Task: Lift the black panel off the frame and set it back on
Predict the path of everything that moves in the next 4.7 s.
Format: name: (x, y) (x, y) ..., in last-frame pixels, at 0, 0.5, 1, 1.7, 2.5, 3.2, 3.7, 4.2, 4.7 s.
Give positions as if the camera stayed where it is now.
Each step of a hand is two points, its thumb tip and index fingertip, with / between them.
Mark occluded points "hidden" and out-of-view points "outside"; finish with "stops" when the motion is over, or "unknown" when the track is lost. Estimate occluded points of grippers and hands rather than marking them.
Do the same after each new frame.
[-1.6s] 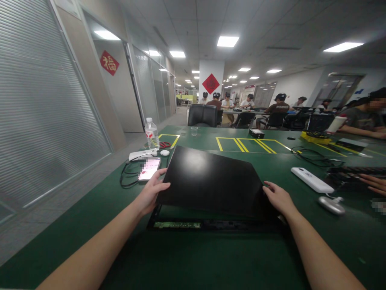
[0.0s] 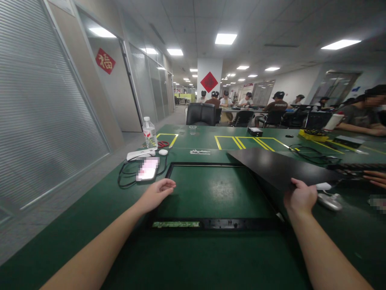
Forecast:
black flat panel: (282, 168) (291, 171) (283, 170) (279, 169) (250, 173) (218, 179) (206, 177) (204, 178) (206, 180)
left hand: (176, 189)/(175, 186) (177, 192)/(177, 189) (178, 196)/(179, 193) (177, 195)/(178, 193) (169, 180)/(169, 177) (164, 182)/(169, 174) (157, 176)/(162, 165) (157, 176)/(161, 166) (160, 179)/(161, 170)
right hand: (291, 179)/(304, 181) (297, 181)/(314, 186) (291, 182)/(305, 186) (285, 179)/(298, 180) unknown

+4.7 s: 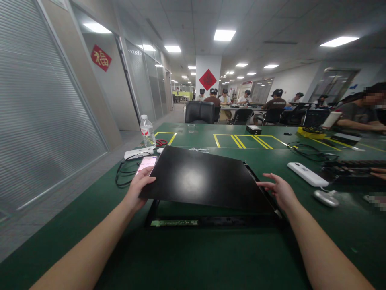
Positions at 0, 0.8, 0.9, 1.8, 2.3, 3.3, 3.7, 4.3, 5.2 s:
black flat panel: (204, 178) (209, 181) (209, 181) (209, 183) (209, 183) (209, 184) (210, 187) stops
left hand: (158, 178)/(158, 169) (165, 183)/(164, 173) (165, 183)/(164, 174) (166, 186)/(165, 176) (166, 188)/(165, 178) (167, 180)/(164, 180) (167, 184)/(163, 186) (168, 188)/(165, 190) (166, 189)/(163, 189)

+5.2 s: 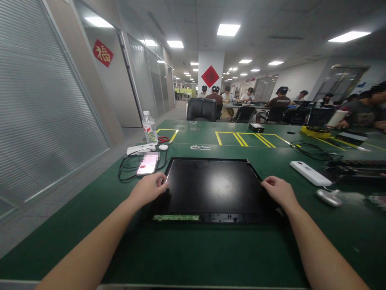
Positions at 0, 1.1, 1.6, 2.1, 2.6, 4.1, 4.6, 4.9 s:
black flat panel: (212, 184) (211, 182) (210, 179) (210, 179) (210, 180) (210, 178) stops
left hand: (168, 185)/(165, 184) (161, 180)/(156, 186) (167, 174)/(157, 177) (165, 174)/(161, 175) (164, 180)/(160, 168) (166, 167)/(171, 165) (168, 176)/(171, 162) (168, 177)/(172, 161)

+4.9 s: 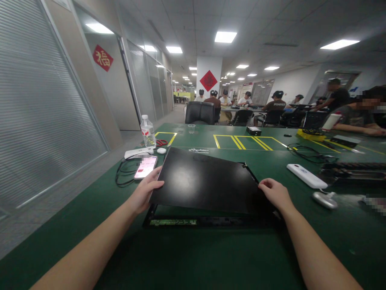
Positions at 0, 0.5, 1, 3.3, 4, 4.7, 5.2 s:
black flat panel: (207, 180) (209, 178) (210, 174) hidden (281, 169) (264, 164) (229, 169)
left hand: (166, 181)/(169, 165) (165, 183)/(167, 164) (155, 179)/(162, 164) (176, 188)/(175, 184) (176, 188)/(175, 185) (173, 185)/(173, 181) (153, 169)/(162, 171)
right hand: (261, 185)/(259, 187) (260, 183)/(259, 184) (264, 177)/(260, 173) unknown

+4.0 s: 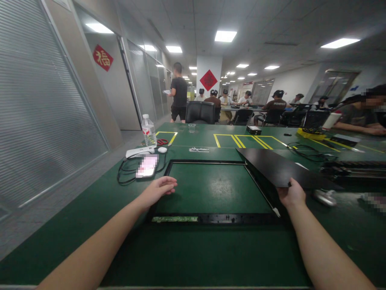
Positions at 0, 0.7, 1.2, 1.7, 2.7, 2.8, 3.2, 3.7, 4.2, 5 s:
black flat panel: (281, 168) (264, 162) (230, 167) (207, 175) (208, 179) (208, 179) (209, 181) stops
left hand: (177, 186)/(176, 183) (174, 183)/(174, 179) (155, 167)/(163, 169) (155, 173)/(161, 165) (162, 177)/(161, 170) (163, 178)/(162, 171) (167, 180)/(166, 173) stops
right hand: (288, 179)/(290, 177) (282, 175)/(284, 171) (278, 178)/(276, 173) (257, 182)/(254, 180) (264, 179)/(262, 179) (264, 180)/(262, 180) (264, 181)/(262, 181) stops

